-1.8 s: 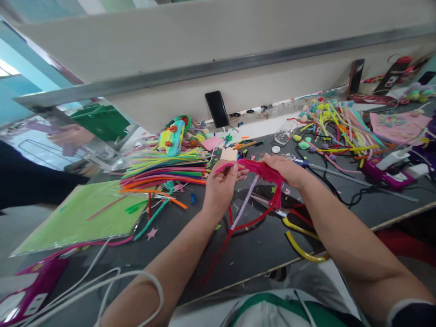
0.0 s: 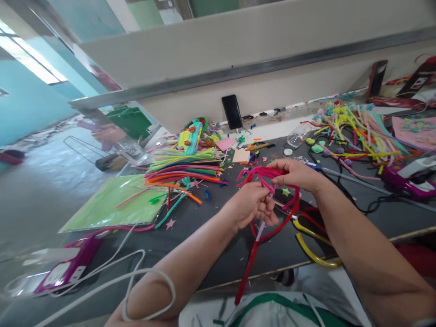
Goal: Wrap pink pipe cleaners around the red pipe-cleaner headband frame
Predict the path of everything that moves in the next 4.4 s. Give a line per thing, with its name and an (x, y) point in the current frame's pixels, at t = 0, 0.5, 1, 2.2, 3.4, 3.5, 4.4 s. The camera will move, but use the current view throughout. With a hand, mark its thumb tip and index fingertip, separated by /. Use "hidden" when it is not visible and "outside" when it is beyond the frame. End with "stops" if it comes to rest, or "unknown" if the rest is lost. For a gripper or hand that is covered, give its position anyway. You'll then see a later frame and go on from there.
left hand: (272, 188)/(271, 195) (256, 171)/(255, 176) (236, 156)/(237, 162) (253, 168)/(252, 168) (258, 174)/(250, 175) stops

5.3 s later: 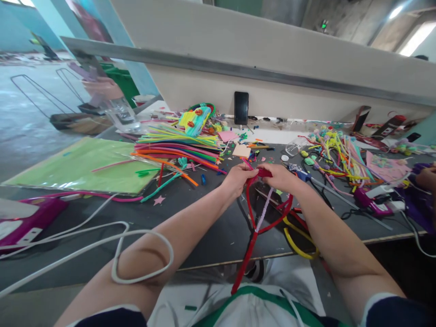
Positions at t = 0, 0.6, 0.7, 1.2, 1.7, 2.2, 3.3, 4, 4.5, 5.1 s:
red pipe-cleaner frame with pink wrapping: (266, 203) (268, 203) (269, 204) (269, 200) (269, 199) (271, 200) (275, 203) stops
left hand: (261, 170)/(252, 171) (262, 172)/(254, 174) (262, 172)/(254, 174) (262, 175)/(259, 172) (262, 175)/(258, 171) (257, 167)/(256, 169) (260, 164)/(263, 177) (266, 172)/(264, 181) (265, 180)/(279, 190) (269, 181)/(265, 187)
right hand: (264, 179)/(256, 170) (262, 179)/(257, 175) (260, 178)/(259, 175) (262, 175)/(262, 173) (260, 173)/(260, 174) (262, 173)/(263, 174) stops

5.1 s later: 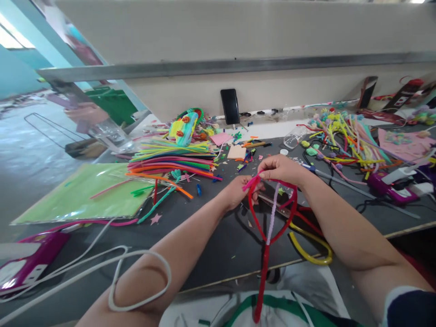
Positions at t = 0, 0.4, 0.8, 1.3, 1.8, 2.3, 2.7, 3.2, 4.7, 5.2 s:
red pipe-cleaner frame with pink wrapping: (274, 209) (274, 210) (274, 214) (277, 216) (278, 218) (277, 216) (278, 211) (269, 202) (253, 181) (252, 183)
left hand: (265, 184)/(263, 190) (248, 178)/(246, 184) (249, 179)/(248, 182) (257, 187)/(256, 193) (255, 189)/(253, 193) (258, 182)/(255, 188) (260, 182)/(257, 188) (254, 175)/(250, 180) (232, 159)/(230, 163) (231, 160)/(231, 165)
right hand: (261, 177)/(260, 178) (261, 180)/(259, 181) (260, 183)/(258, 183) (260, 186)/(257, 187) (261, 186)/(259, 188) (259, 184)/(260, 184) (263, 176)/(266, 182) (269, 151)/(266, 162) (268, 153)/(267, 155) (266, 160)/(269, 167)

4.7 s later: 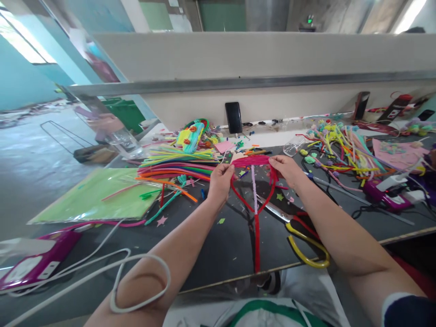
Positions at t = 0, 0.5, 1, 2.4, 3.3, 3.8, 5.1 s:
red pipe-cleaner frame with pink wrapping: (254, 186) (253, 188) (256, 187) (274, 218) (277, 221) (279, 223) (259, 189)
left hand: (235, 166)/(233, 169) (234, 166)/(233, 171) (227, 158)/(235, 167) (256, 185)/(255, 189) (263, 187)/(262, 195) (265, 193)/(260, 200) unknown
right hand: (268, 160)/(267, 162) (266, 167)/(269, 173) (267, 161)/(268, 166) (265, 186)/(260, 188) (267, 188)/(259, 184) (269, 188)/(259, 182) (270, 156)/(269, 165)

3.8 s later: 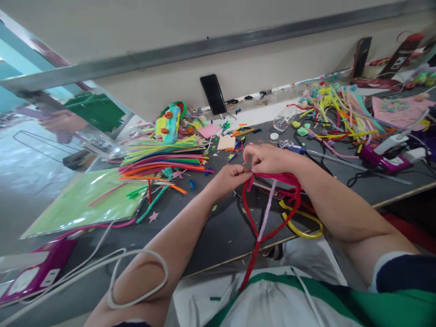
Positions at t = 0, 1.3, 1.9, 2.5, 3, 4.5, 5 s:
red pipe-cleaner frame with pink wrapping: (270, 203) (247, 171) (243, 173) (245, 182) (246, 183) (239, 195) (222, 190)
right hand: (256, 169)/(245, 164) (253, 133)/(255, 144) (249, 145)/(252, 148) (244, 151)/(243, 151) (245, 154)/(244, 153) (242, 163)/(234, 145) unknown

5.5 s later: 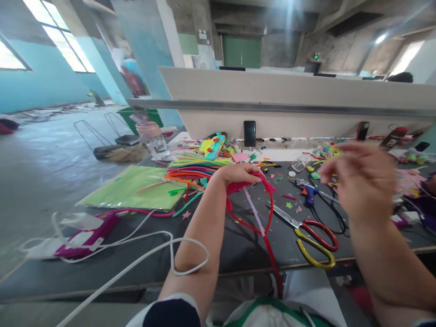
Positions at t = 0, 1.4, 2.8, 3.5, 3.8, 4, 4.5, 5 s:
red pipe-cleaner frame with pink wrapping: (252, 206) (261, 193) (270, 203) (269, 206) (271, 204) (275, 202) (276, 196) (269, 185)
scissors with yellow and red handles: (304, 233) hidden (311, 222) (307, 222) (314, 219) (316, 206) (308, 194) (307, 209)
left hand: (260, 183)/(265, 180) (257, 167)/(258, 165) (279, 183)/(272, 184) (278, 185)/(272, 186) (277, 181)/(271, 182) (276, 183)/(273, 181) (274, 170)/(273, 169) (266, 160)/(264, 157)

